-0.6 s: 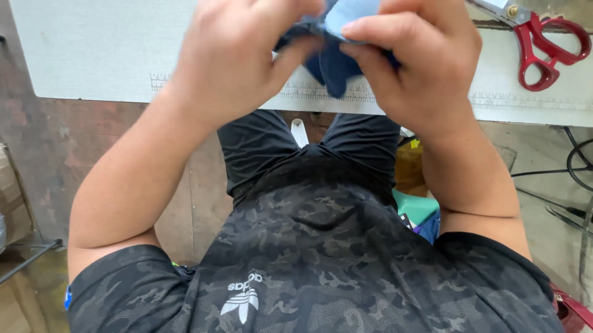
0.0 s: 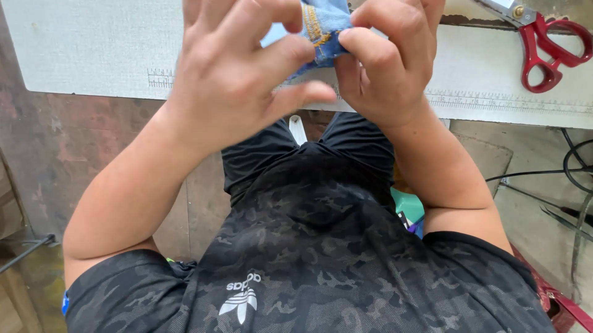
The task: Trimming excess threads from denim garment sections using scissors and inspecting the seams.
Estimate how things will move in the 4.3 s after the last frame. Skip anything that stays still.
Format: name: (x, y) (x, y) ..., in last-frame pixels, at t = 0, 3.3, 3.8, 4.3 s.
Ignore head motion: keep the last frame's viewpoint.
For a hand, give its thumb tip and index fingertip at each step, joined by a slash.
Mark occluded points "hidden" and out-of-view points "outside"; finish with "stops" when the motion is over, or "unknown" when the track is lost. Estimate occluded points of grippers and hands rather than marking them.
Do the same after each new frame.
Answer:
blue denim garment section: (320, 32) (287, 49) (293, 51) (309, 64)
left hand: (323, 68)/(302, 50) (279, 13)/(253, 30) (284, 24)/(277, 44) (291, 44)/(288, 56)
right hand: (351, 28)/(347, 34) (291, 1)/(299, 7) (299, 29)/(301, 32) (310, 27)/(307, 32)

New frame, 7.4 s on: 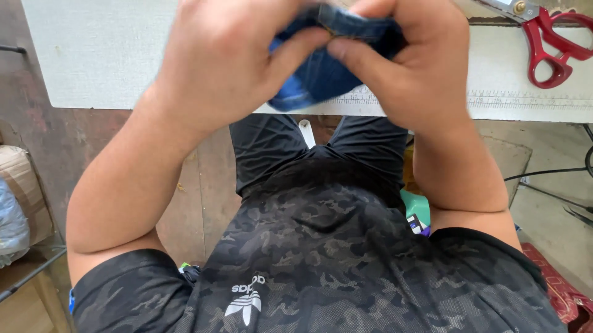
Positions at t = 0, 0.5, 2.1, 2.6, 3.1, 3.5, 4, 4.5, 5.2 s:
blue denim garment section: (329, 57) (344, 37) (329, 35) (331, 53) (314, 59) (303, 63) (308, 67) (305, 68) (310, 73)
red-handled scissors: (536, 25) (536, 25) (536, 25) (536, 25) (460, 6) (354, 41) (354, 46) (354, 47) (357, 42)
left hand: (320, 24)/(310, 16) (342, 92)/(328, 43) unknown
right hand: (340, 28)/(349, 14) (375, 24)/(379, 29) (366, 39)/(384, 61) unknown

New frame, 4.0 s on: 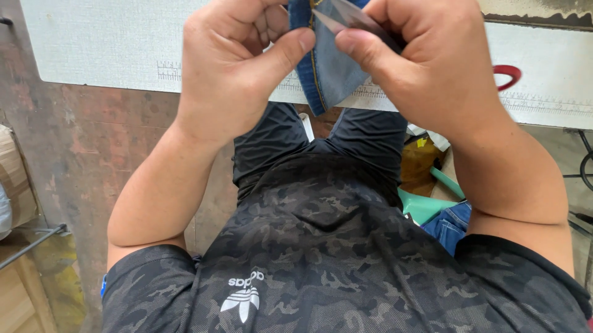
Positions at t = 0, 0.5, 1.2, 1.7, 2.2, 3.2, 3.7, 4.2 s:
blue denim garment section: (329, 57) (325, 58) (330, 64) (327, 63) (328, 57) (355, 49) (358, 39) (358, 30)
red-handled scissors: (389, 35) (393, 36) (391, 32) (382, 26) (391, 40) (422, 74) (419, 12) (465, 22)
left hand: (311, 31)/(302, 21) (309, 31)/(301, 21) (314, 36)/(304, 19) (308, 13)/(290, 28) (309, 24)/(286, 1) (303, 6)/outside outside (346, 16)/outside
right hand: (342, 34)/(367, 51) (344, 34)/(371, 52) (339, 30)/(366, 34) (336, 22)/(359, 19) (349, 38)/(368, 58) (387, 15)/(403, 42) outside/(397, 12) (406, 13)/(423, 38)

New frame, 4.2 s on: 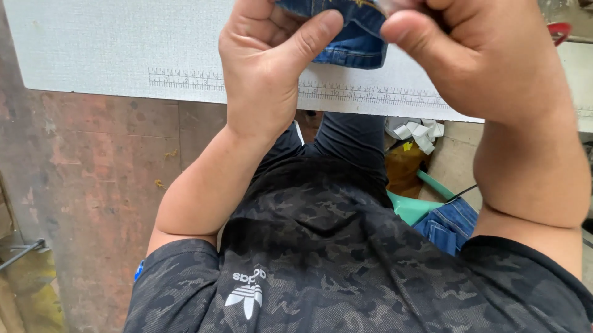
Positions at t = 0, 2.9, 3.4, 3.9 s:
blue denim garment section: (347, 32) (323, 39) (330, 40) outside
red-handled scissors: (445, 14) (399, 35) (471, 24) (535, 15)
left hand: (337, 20)/outside (320, 42)/outside (321, 29)/(308, 13) outside
right hand: (391, 18)/(406, 41) (353, 26)/(366, 31) unknown

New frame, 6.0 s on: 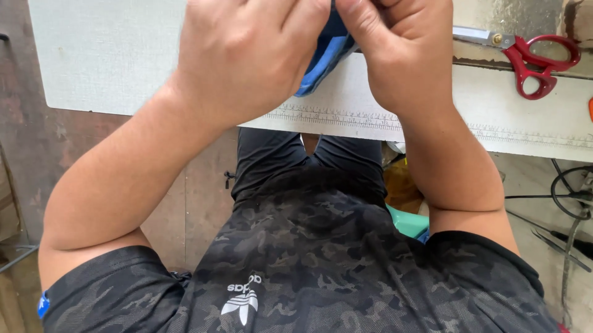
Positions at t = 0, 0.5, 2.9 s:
blue denim garment section: (321, 40) (320, 33) (78, 90)

